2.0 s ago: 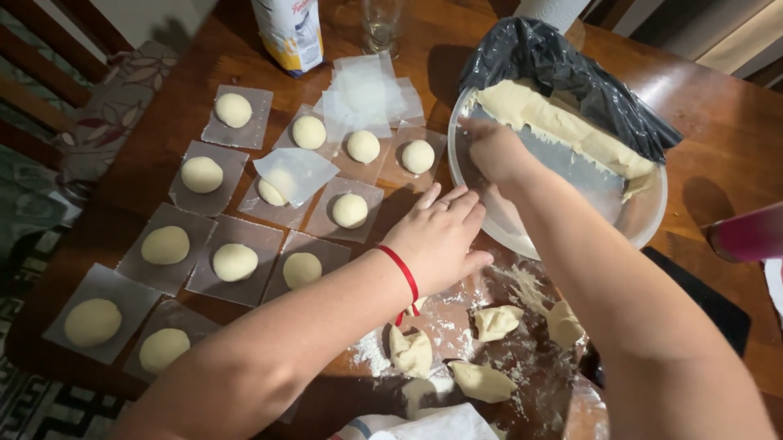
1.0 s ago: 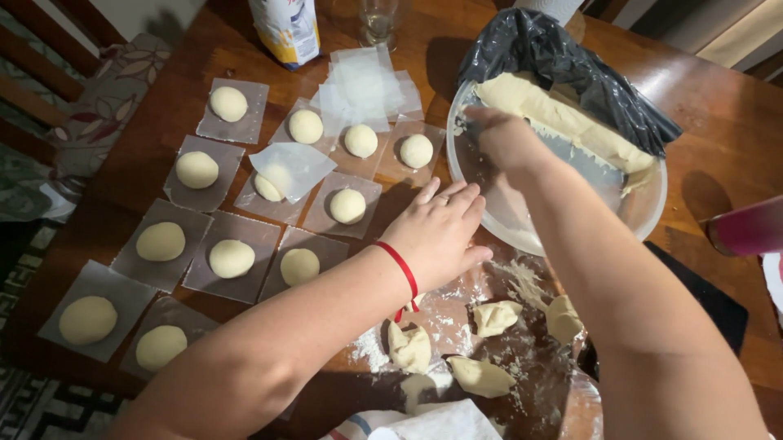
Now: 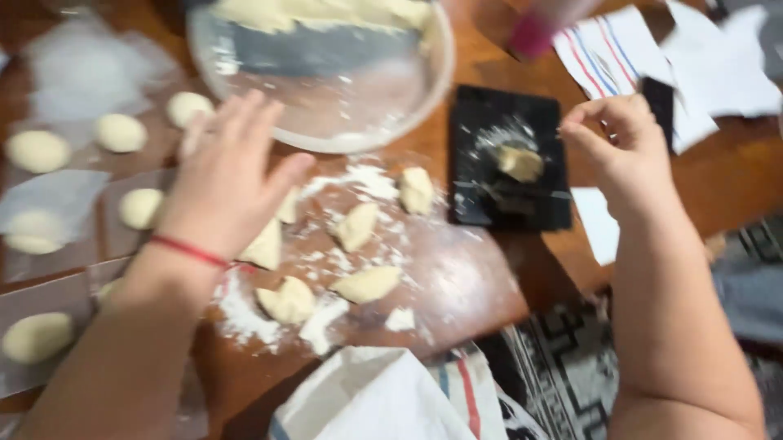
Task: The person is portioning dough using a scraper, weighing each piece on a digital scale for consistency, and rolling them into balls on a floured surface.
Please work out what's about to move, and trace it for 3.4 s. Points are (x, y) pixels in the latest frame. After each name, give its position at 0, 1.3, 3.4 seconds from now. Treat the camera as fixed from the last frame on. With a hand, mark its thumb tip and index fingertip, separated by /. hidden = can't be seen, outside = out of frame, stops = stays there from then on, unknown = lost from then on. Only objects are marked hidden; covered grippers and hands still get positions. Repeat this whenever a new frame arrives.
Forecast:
left hand: (310, 154)/(280, 102) outside/(319, 355) unknown
right hand: (566, 127)/(571, 126) (596, 149)/(611, 151) (446, 290)/(426, 293)

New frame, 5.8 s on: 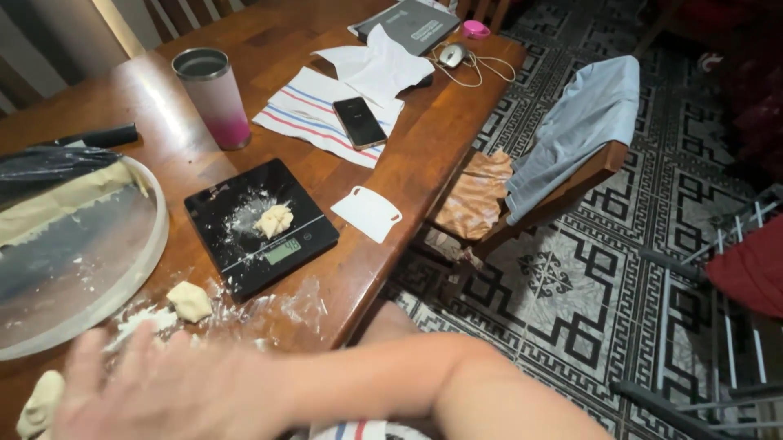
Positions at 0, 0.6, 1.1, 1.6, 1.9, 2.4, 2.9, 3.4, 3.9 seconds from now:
white towel with red and blue stripes: (355, 431) (355, 431) (390, 431) (407, 420) outside outside outside outside outside
pale dough portion: hidden hidden (180, 413) (180, 413) (180, 413) (180, 413) (180, 413) outside (227, 358)
left hand: (22, 419)/(49, 353) outside/(163, 388) (304, 416)/(319, 397) outside/(388, 424) outside outside outside outside outside
right hand: outside/(109, 360) (358, 430)/(342, 434) (387, 388)/(385, 388) (393, 428)/(366, 389) (421, 432)/(401, 402) (381, 408)/(357, 423) (259, 428)/(249, 439) outside (234, 374)/(212, 363)

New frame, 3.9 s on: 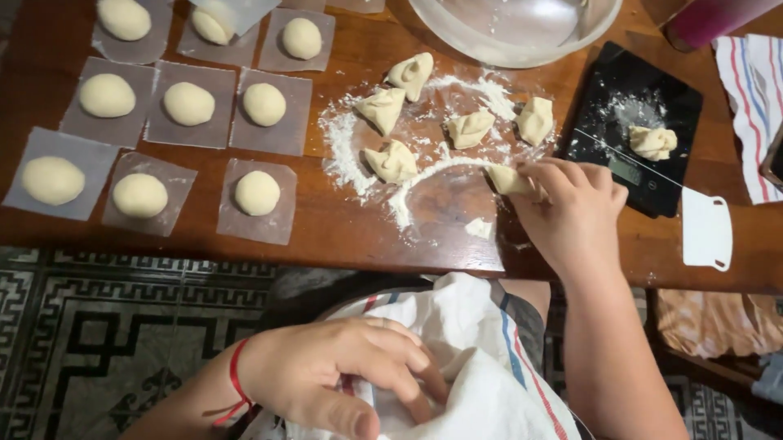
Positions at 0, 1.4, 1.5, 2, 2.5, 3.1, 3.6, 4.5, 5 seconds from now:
white towel with red and blue stripes: (453, 364) (435, 334) stops
pale dough portion: (514, 181) (513, 167) (516, 165) (520, 164) (518, 158) (500, 170) (496, 169) (523, 167) (515, 172)
left hand: (371, 430)/(424, 420) (523, 177)/(524, 152) (527, 175)/(522, 127) (520, 157)/(509, 98) (518, 145)/(544, 135) (514, 159)/(533, 150) (524, 172)/(530, 159) (525, 162)/(523, 151) (534, 195)/(527, 156)
right hand: (515, 198)/(518, 174) (522, 192)/(530, 160) (523, 186)/(531, 164) (534, 182)/(547, 156) (520, 183)/(537, 159) (493, 196)/(532, 163) (500, 197)/(538, 163) (520, 196)/(546, 165) (516, 194)/(533, 177)

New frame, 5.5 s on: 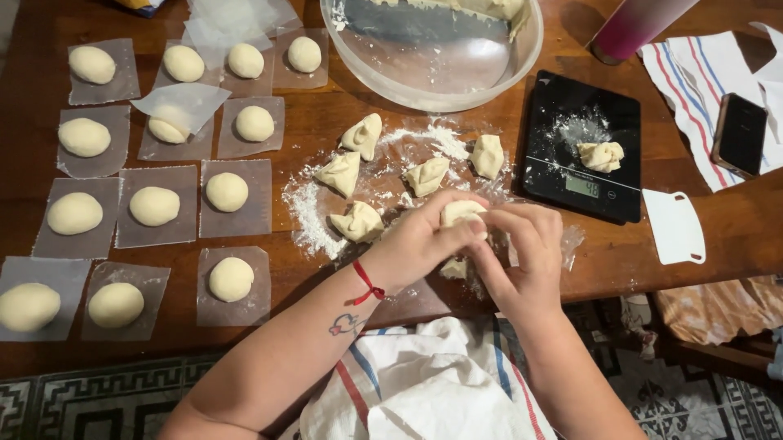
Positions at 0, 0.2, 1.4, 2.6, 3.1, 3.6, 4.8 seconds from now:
pale dough portion: (464, 219) (461, 223) (455, 215) (449, 224) (442, 228) (444, 225) (440, 211)
left hand: (468, 214)/(483, 203) (462, 214)/(481, 200) (461, 211)/(479, 188) (455, 205)/(468, 207) (456, 200)/(474, 204) stops
right hand: (466, 242)/(485, 213) (458, 246)/(492, 209) (442, 242)/(466, 208) (456, 237)/(479, 213) (456, 231)/(468, 212) (447, 233)/(463, 204) (452, 233)/(450, 203)

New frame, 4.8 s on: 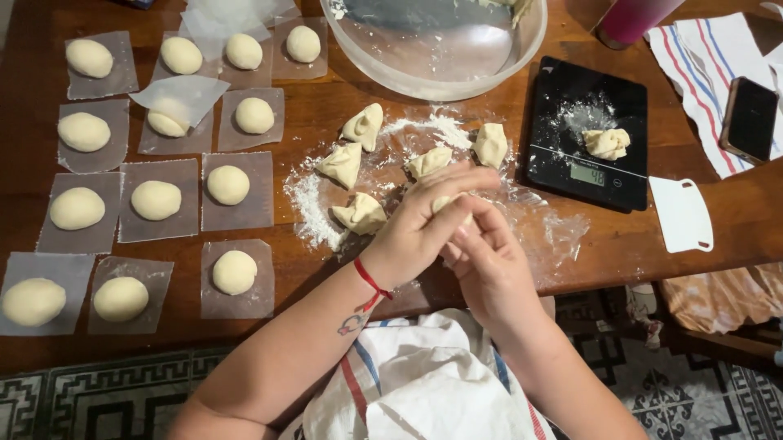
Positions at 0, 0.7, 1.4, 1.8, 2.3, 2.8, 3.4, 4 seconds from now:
pale dough portion: (448, 208) (483, 226) (484, 212) (459, 220) (477, 224) (489, 227) (505, 245) (506, 248)
left hand: (463, 193)/(492, 185) (477, 208)/(489, 165) (443, 178)/(462, 150) (439, 168)/(463, 156) (418, 192)/(431, 216) (458, 191)/(468, 180) (350, 157)/(343, 170) (182, 81)/(181, 67)
right hand: (460, 230)/(458, 199) (494, 226)/(475, 208) (480, 219)/(477, 181) (444, 228)/(438, 187) (474, 237)/(464, 207) (483, 242)/(478, 202) (516, 260)/(501, 223) (507, 274)/(502, 230)

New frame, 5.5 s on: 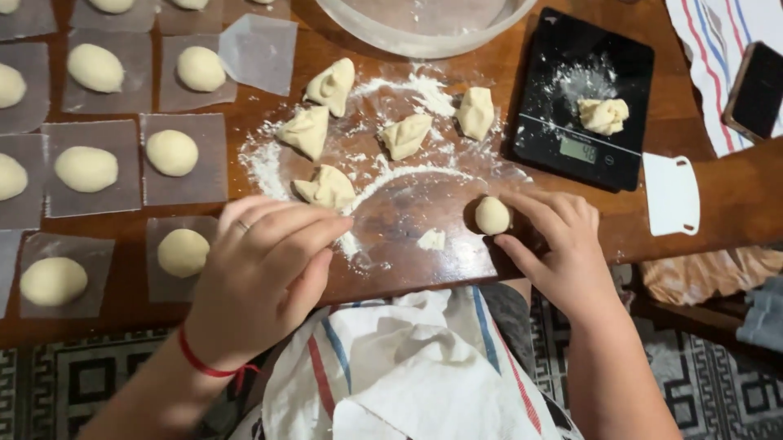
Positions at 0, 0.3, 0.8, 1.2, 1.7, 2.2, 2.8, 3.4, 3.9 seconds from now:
pale dough portion: (492, 215) (476, 216) (421, 207) (436, 205) (454, 203) (445, 199) (243, 36) stops
folded pale dough portion: (406, 136) (406, 136) (406, 136) (406, 136) (406, 136) (406, 136) (406, 136) (398, 135) (453, 199)
left hand: (324, 244)/(342, 225) (342, 253)/(355, 238) (333, 250)/(352, 237) (330, 249)/(352, 238) (332, 251)/(353, 241) (338, 264)/(353, 251) (311, 250)/(338, 250) (332, 250)/(352, 243) (349, 250)/(363, 239)
right hand: (500, 240)/(509, 196) (485, 252)/(489, 202) (412, 226)/(406, 175) (421, 234)/(407, 195) (481, 227)/(479, 183) (444, 219)/(438, 187) (254, 60)/(232, 21) (398, 153)/(385, 122) (460, 217)/(451, 186)

